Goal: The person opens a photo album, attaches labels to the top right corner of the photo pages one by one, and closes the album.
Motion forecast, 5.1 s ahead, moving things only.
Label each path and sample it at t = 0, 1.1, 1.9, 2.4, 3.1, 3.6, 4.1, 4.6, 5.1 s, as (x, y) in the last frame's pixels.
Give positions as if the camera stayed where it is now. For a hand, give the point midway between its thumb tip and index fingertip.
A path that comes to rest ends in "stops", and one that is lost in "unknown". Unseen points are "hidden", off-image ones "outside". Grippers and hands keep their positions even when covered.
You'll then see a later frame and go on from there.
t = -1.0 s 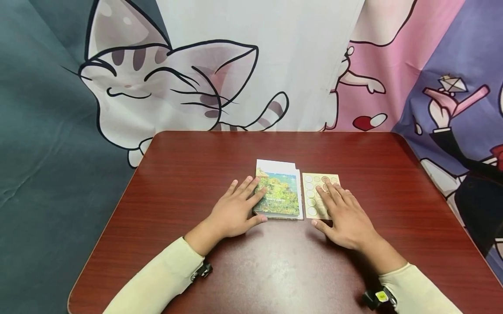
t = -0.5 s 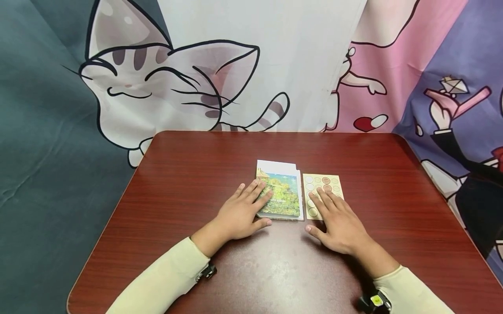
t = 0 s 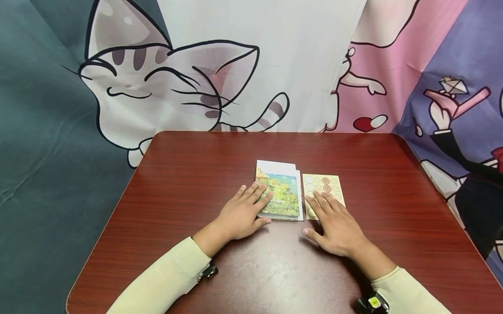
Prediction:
small photo album with a green landscape cover: (279, 191) (278, 191) (278, 188) (276, 187) (274, 188) (271, 188) (266, 188) (260, 187) (257, 188)
right hand: (305, 214) (300, 220) (293, 228) stops

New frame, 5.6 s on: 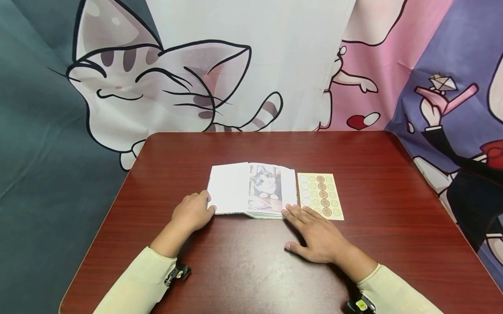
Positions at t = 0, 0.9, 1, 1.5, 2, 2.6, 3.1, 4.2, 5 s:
left hand: (210, 205) (219, 205) (221, 204) (244, 204) (257, 209) (273, 221) (289, 228) (302, 224) (307, 218)

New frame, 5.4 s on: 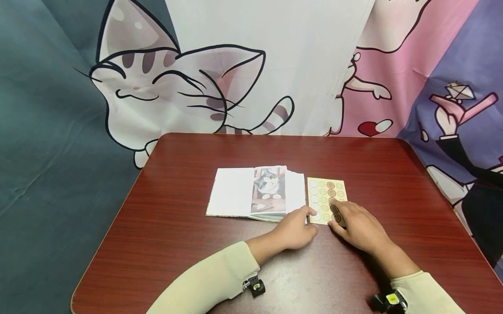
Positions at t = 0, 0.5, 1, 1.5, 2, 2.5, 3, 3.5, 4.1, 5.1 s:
left hand: (316, 221) (316, 219) (319, 217) (317, 208) (325, 212) (326, 213) (322, 211) (326, 213) stops

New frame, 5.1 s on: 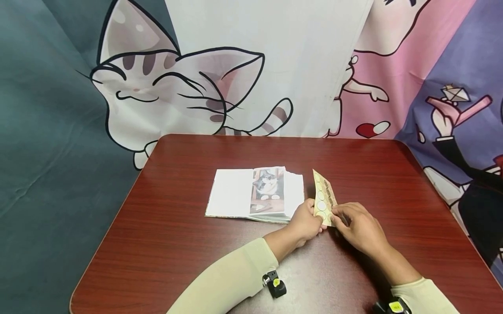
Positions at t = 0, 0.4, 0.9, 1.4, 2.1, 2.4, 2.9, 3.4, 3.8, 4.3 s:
yellow sheet of round stickers: (325, 199) (325, 199) (326, 198) (326, 199) (332, 203) (332, 205) (332, 209) (328, 216) stops
small round gold sticker: hidden hidden (335, 213) (336, 211) (336, 211) (335, 212) (337, 211) (334, 210) (331, 208) (325, 205)
left hand: (324, 216) (325, 215) (325, 215) (323, 212) (322, 214) (320, 218) (326, 221) (315, 227) (294, 223) (285, 228)
right hand: (333, 216) (334, 217) (338, 221) (341, 223) (341, 220) (341, 220) (342, 218) (338, 213) (337, 211) (332, 209)

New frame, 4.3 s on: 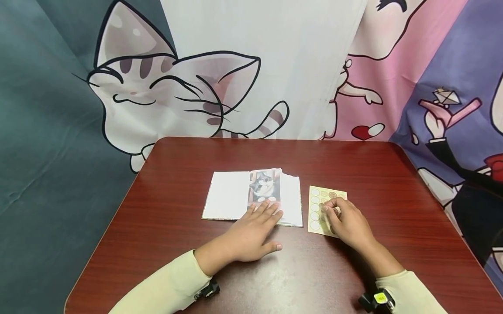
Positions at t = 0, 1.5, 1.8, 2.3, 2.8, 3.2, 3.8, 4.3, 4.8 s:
small round gold sticker: (321, 206) (308, 192) (306, 190) (301, 187) (298, 184) (295, 182) (290, 180) (286, 178) (284, 177)
right hand: (328, 210) (314, 194) (312, 191) (306, 187) (302, 185) (299, 183) (295, 180) (291, 179) (288, 177)

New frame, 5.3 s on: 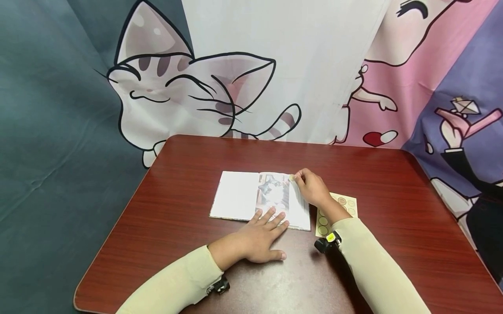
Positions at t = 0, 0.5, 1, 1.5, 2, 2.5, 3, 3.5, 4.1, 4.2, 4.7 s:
right hand: (296, 178) (293, 177) (291, 177) (289, 179) (289, 177) (287, 181) (290, 186) (294, 196) (294, 213) (294, 216) (293, 218)

